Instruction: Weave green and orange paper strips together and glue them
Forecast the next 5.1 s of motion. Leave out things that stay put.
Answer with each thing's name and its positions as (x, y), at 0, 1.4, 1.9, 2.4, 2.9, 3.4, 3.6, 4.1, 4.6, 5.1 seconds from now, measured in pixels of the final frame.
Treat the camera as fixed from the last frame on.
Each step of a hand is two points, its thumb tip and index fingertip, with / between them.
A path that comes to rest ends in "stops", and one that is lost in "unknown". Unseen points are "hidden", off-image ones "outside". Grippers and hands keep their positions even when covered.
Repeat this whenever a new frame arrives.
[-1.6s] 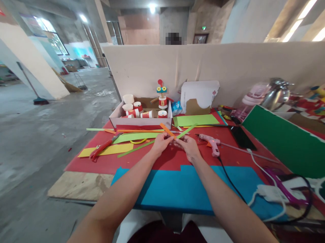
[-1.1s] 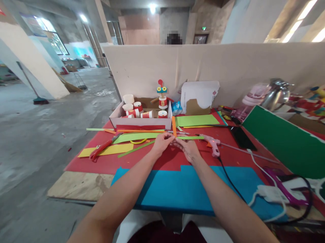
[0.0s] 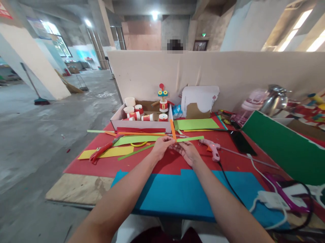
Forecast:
left hand: (177, 140)/(174, 141) (178, 142)/(176, 140) (177, 141)/(175, 142) (176, 141)/(174, 143) (176, 140)/(172, 143) (175, 137)/(172, 141) (173, 135)/(171, 141) (158, 118)/(158, 121) (179, 141)/(177, 142) (178, 140)/(174, 143)

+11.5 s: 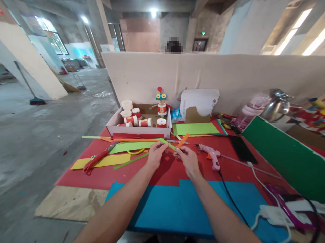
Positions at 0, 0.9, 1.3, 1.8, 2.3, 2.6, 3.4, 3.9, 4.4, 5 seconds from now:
left hand: (169, 143)/(166, 148) (176, 148)/(173, 150) stops

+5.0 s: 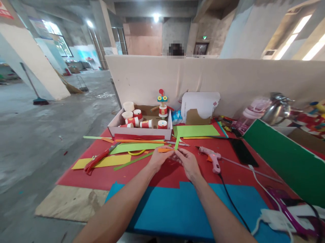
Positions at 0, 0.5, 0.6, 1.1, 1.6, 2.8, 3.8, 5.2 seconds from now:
left hand: (176, 152)/(174, 151) (175, 150)/(173, 151) (175, 150)/(173, 151) (175, 150)/(173, 152) (169, 143)/(167, 150) (177, 152)/(175, 152) stops

